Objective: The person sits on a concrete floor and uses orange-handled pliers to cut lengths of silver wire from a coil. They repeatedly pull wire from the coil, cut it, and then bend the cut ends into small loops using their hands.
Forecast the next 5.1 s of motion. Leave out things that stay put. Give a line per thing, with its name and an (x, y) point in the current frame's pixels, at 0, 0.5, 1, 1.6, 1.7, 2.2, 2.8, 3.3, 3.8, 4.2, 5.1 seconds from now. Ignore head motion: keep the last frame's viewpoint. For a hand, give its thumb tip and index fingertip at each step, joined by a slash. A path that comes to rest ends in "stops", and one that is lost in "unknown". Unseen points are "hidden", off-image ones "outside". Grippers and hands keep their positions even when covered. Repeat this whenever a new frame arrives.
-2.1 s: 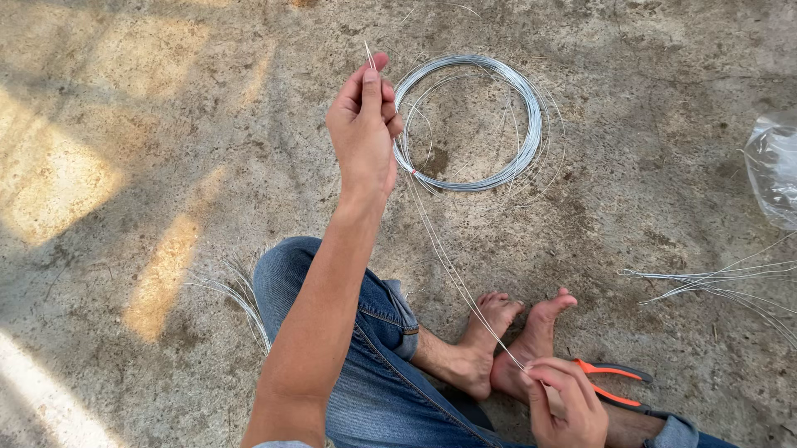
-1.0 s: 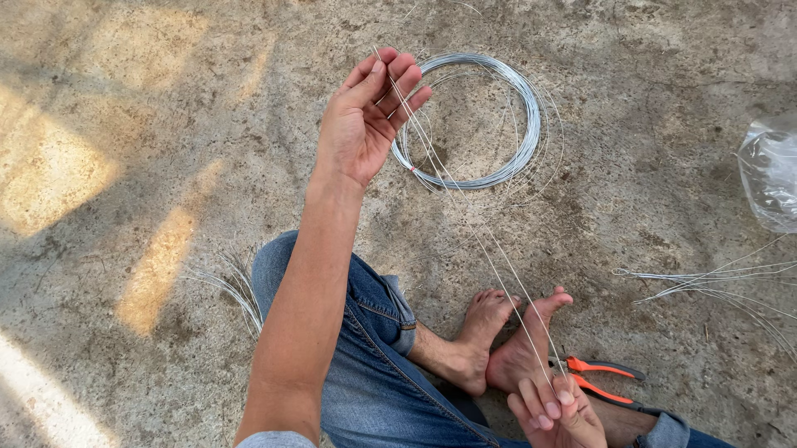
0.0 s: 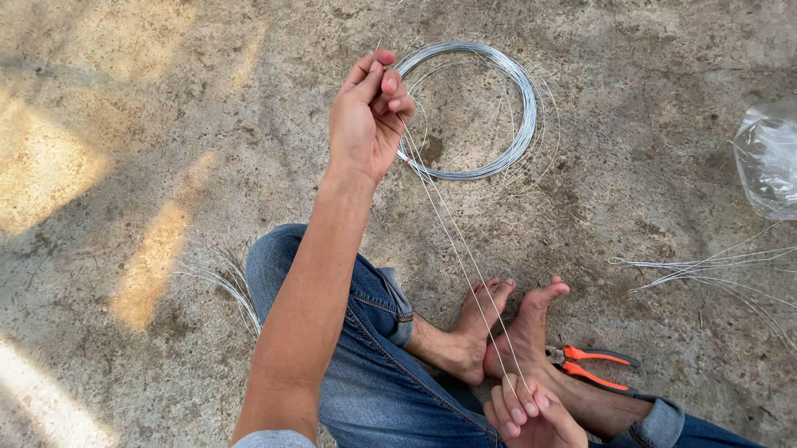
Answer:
long folded silver wire: (446, 224) (457, 265) (427, 233) (590, 270) (595, 243) (570, 244) (587, 239) (597, 226) (587, 187) (595, 227) (601, 236)
left hand: (372, 63)/(389, 60) (333, 71)/(339, 73) (312, 67)/(319, 84) (326, 62)/(325, 41) (407, 131)/(410, 127) (579, 246)/(590, 205) (584, 255)/(579, 214) (597, 277)/(606, 260) (622, 288)/(635, 255) (637, 291)/(636, 288) (639, 278)/(639, 281)
right hand: (541, 393)/(534, 414) (566, 397)/(540, 409) (521, 368)/(512, 390) (638, 314)/(627, 336) (654, 305)/(642, 328) (657, 306)/(648, 337) (663, 309)/(652, 337) (655, 295)/(639, 322) (660, 302)/(644, 325) (688, 294)/(662, 316) (693, 291)/(703, 277)

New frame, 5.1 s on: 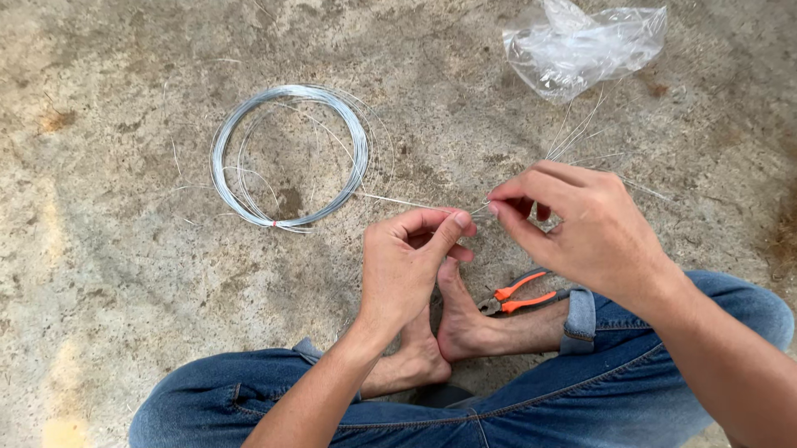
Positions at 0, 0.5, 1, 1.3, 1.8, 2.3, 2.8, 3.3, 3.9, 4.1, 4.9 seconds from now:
long folded silver wire: (417, 204) (430, 198) (428, 198) (421, 196) (414, 195) (407, 195) (396, 190) (392, 191) stops
left hand: (463, 221)/(470, 221) (467, 217)/(475, 208) (471, 217)/(476, 217) (469, 216)/(474, 218) (459, 219)/(461, 225) (456, 220)/(460, 227) (453, 217)/(458, 220) (456, 221)/(456, 223) (448, 220)/(452, 221) stops
right hand: (496, 211)/(495, 196) (498, 221)/(494, 204) (507, 213)/(497, 199) (494, 217)/(502, 204) (504, 233)/(500, 221) (497, 227)/(485, 218) (481, 229)/(477, 206) (482, 223)/(479, 205) (471, 232)/(462, 211) (471, 230)/(467, 213) (500, 228)/(474, 218)

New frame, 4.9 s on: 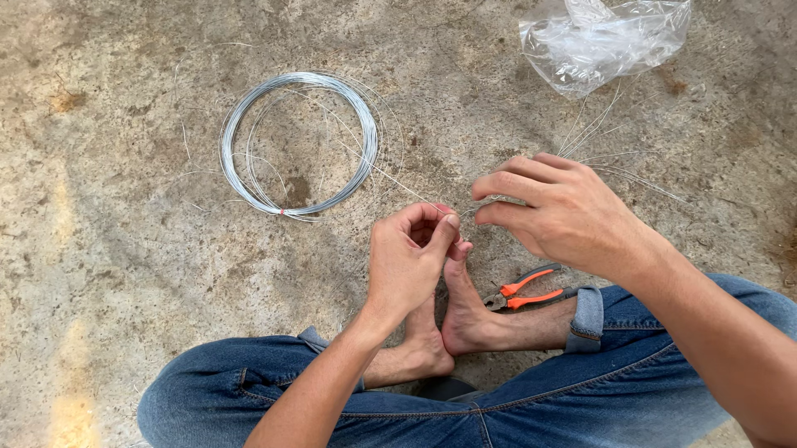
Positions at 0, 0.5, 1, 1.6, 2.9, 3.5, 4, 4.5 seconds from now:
long folded silver wire: (398, 183) (395, 180) (395, 185) (331, 138) (384, 245) (373, 159) (422, 220) (384, 302)
left hand: (455, 218)/(459, 221) (460, 216)/(462, 220) (448, 215)/(453, 217) (454, 213)/(452, 207) (433, 231)/(424, 208) (430, 219)/(429, 215) (432, 256)/(426, 236) (434, 253)/(454, 238)
right hand: (510, 228)/(484, 218) (489, 216)/(490, 204) (495, 208)/(483, 188) (473, 214)/(469, 209) (450, 223)/(443, 217) (450, 220)/(449, 210) (469, 208)/(458, 209) (466, 234)/(455, 238)

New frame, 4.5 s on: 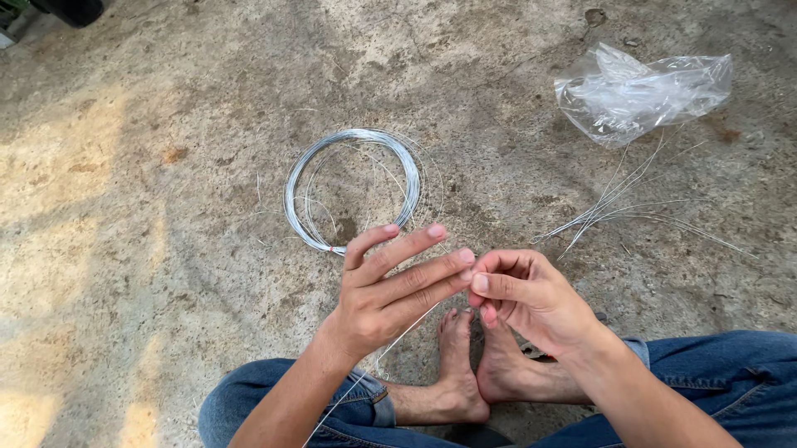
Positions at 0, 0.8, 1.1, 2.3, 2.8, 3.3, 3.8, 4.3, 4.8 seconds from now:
long folded silver wire: (405, 331) (424, 217) (453, 223) (441, 226) (399, 192) (361, 161) (365, 167) (396, 174) (428, 182)
short wire piece: hidden hidden hidden hidden hidden hidden (391, 280) (377, 266) (371, 250)
left hand: (452, 289)/(470, 277) (484, 260)/(484, 253) (474, 268)/(467, 243) (434, 209)/(446, 209) (262, 185)/(272, 190) (273, 185)/(275, 181) (273, 193)/(275, 187) (303, 191)/(308, 185) (336, 209)/(347, 198)
right hand: (486, 276)/(476, 279) (499, 262)/(498, 247) (504, 233)/(504, 220) (491, 222)/(485, 210) (410, 312)/(402, 307) (406, 296)/(403, 293) (404, 293)/(399, 288) (380, 272)/(381, 269) (372, 269)/(373, 265)

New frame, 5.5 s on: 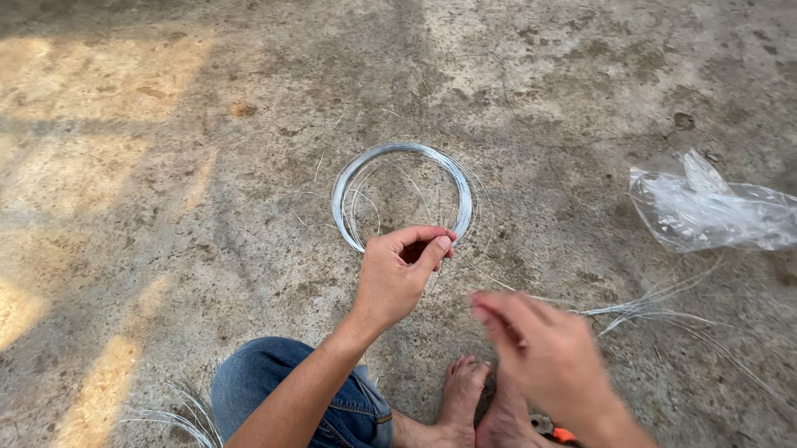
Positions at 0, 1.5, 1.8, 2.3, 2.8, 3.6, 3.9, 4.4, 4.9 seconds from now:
long folded silver wire: (511, 287) (567, 354) (505, 275) (430, 246) (415, 219) (555, 285) (471, 200) (519, 205) (506, 199)
short wire piece: hidden (508, 256) (504, 276) (533, 269) (547, 265) (566, 283) (571, 255) (575, 246) (568, 255)
left hand: (444, 243)/(451, 237) (485, 267)/(489, 260) (495, 280)/(496, 272) (512, 279)/(516, 275) (529, 271)/(523, 269) (553, 290)/(543, 287) (576, 279)/(568, 250) (571, 275)/(575, 242) (563, 279)/(568, 238)
right hand: (480, 318)/(476, 298) (529, 266)/(538, 260) (502, 312)/(509, 296) (536, 280)/(544, 279) (554, 276)/(554, 265) (569, 291)/(562, 281) (584, 270)/(576, 264) (585, 256)/(580, 254) (581, 262)/(578, 260)

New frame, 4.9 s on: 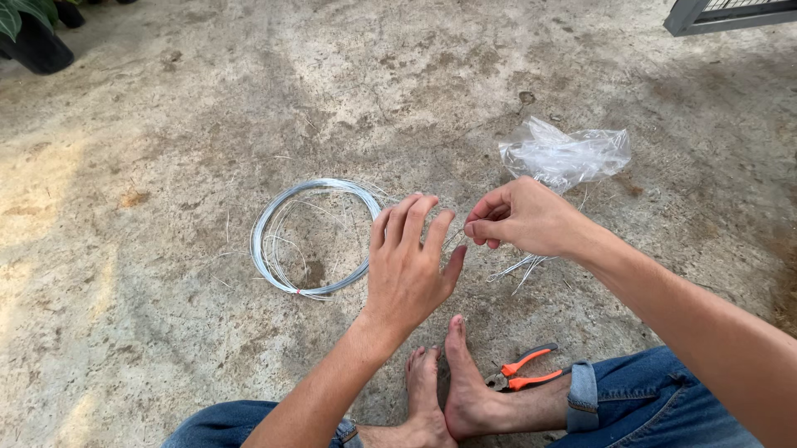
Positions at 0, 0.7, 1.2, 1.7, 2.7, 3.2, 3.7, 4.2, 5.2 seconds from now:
long folded silver wire: (398, 199) (404, 211) (412, 210) (363, 215) (387, 183) (375, 177) (397, 156) (434, 195) (411, 224)
short wire piece: (462, 230) (464, 233) (465, 234) (463, 236) (454, 228) (461, 225) (471, 211) (471, 232) (454, 247)
left hand: (459, 249)/(447, 213) (452, 251)/(457, 231) (446, 253)/(460, 236) (435, 262)/(447, 239) (448, 220)/(440, 215) (446, 239)/(453, 216) (456, 245)/(465, 214) (464, 239)/(465, 217) (455, 257)/(468, 264)
right hand: (471, 232)/(471, 232) (473, 233)/(471, 235) (472, 237)/(468, 239) (467, 244)/(464, 241) (460, 234)/(457, 229) (463, 231)/(457, 224) (469, 222)/(463, 214) (474, 241)/(469, 235) (459, 250)/(456, 240)

